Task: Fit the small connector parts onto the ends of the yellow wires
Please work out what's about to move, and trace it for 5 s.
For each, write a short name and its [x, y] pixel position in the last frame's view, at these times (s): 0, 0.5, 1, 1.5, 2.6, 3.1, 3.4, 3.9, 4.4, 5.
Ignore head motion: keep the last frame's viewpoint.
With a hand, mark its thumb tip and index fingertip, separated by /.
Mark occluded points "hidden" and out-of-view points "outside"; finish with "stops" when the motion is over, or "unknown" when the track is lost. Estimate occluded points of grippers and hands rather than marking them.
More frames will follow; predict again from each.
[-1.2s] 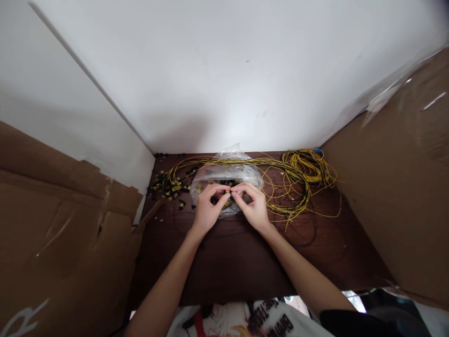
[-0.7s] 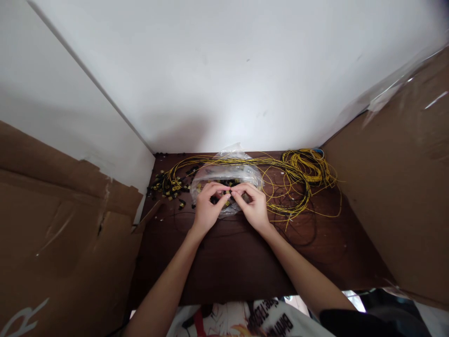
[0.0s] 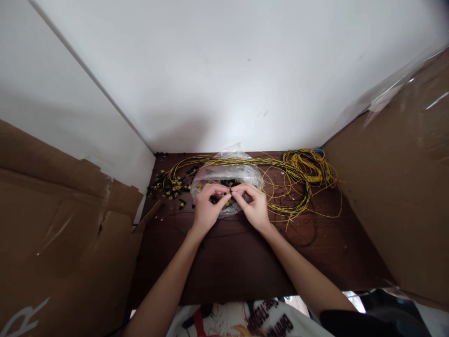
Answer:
bundle of yellow and black wires with connectors: [235, 162] [235, 162] [235, 162] [235, 162] [235, 162] [235, 162] [235, 162] [226, 158] [214, 158] [209, 157]
small black and yellow connector: [230, 191] [230, 192] [230, 193] [230, 194] [208, 183] [160, 171] hidden hidden hidden hidden
thin black wire: [228, 235] [228, 235] [228, 235] [228, 235] [236, 203] hidden hidden hidden hidden hidden
left hand: [230, 195]/[230, 193] [231, 196]/[229, 197] [231, 197]/[229, 198] [232, 198]/[233, 192] [212, 187]/[207, 182] [170, 169]/[162, 166] [177, 170]/[170, 168] [182, 165]/[177, 159] [208, 167]/[208, 156] [202, 161]/[204, 157]
right hand: [235, 193]/[231, 192] [235, 193]/[232, 192] [233, 194]/[231, 192] [234, 193]/[233, 192] [239, 204]/[235, 212] unknown

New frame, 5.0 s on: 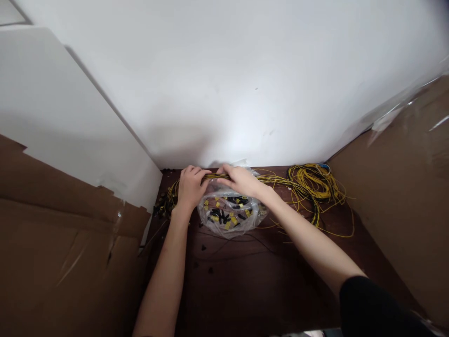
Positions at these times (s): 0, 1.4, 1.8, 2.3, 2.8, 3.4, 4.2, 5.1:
bundle of yellow and black wires with connectors: [219, 176] [242, 158] [248, 155] [249, 160] [250, 157] [250, 157] [245, 177] [241, 177]
left hand: [211, 178]/[212, 173] [203, 180]/[204, 191] [213, 189]/[215, 194] [205, 182]/[200, 194] [152, 158]/[157, 176] [146, 162]/[152, 169] [181, 175]/[184, 181] [182, 180]/[181, 180]
right hand: [218, 179]/[218, 174] [261, 149]/[262, 164] [269, 138]/[268, 154] [272, 150]/[275, 164] [351, 158]/[363, 173] [393, 169]/[347, 176] [322, 180]/[324, 180] [245, 246]/[245, 251]

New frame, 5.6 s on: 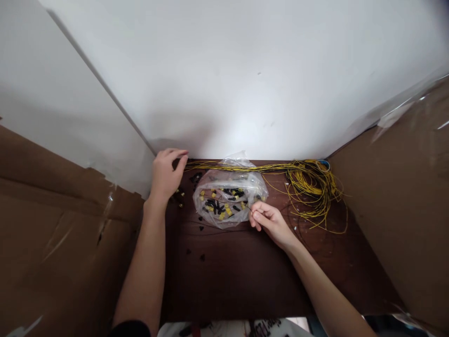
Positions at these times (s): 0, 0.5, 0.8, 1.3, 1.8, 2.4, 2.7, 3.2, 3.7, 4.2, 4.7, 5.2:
thin black wire: [251, 213] [260, 206] [244, 203] [221, 214] [254, 213] [246, 207] [216, 216] [259, 209] [252, 208] [236, 202] [268, 189] [285, 194]
left hand: [187, 156]/[190, 153] [257, 205]/[260, 212] [230, 183]/[228, 192] [203, 149]/[205, 156] [256, 215]/[252, 215] [234, 193]/[230, 202] [186, 148]/[190, 159] [258, 207]/[257, 210] [244, 205]/[242, 213] [206, 192]/[201, 200] [214, 205]/[216, 195] [236, 211]/[241, 209]
right hand: [253, 214]/[251, 216] [257, 210]/[255, 214] [254, 213]/[248, 215] [248, 217]/[248, 222] [250, 216]/[251, 223] [252, 217]/[254, 223] [252, 215]/[254, 222] [253, 214]/[251, 219] [254, 215]/[253, 221] [261, 208]/[259, 210] [287, 198]/[288, 202] [298, 196]/[301, 198]

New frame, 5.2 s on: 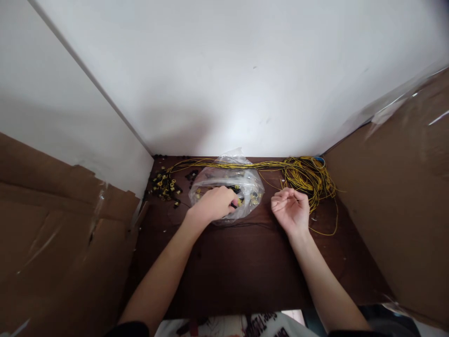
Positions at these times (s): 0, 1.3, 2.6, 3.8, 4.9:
thin black wire: [281, 190] [234, 241] stops
small black and yellow connector: [235, 201] [232, 189] [234, 190] stops
left hand: [232, 208]/[238, 207] [229, 192]/[230, 187] [231, 193]/[233, 190] stops
right hand: [294, 193]/[296, 194] [237, 192]/[236, 190] [239, 194]/[238, 196] [240, 195]/[238, 197] [242, 192]/[239, 191]

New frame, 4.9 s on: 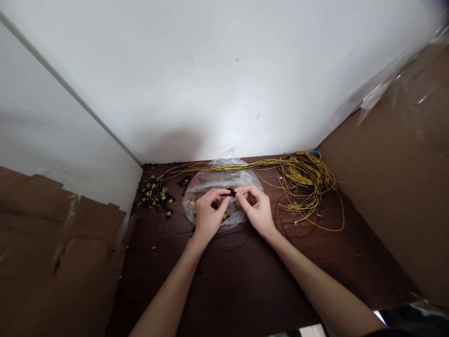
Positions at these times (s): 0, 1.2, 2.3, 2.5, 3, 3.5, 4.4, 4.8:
thin black wire: [237, 246] [237, 245] [242, 241] [241, 237] [230, 237] stops

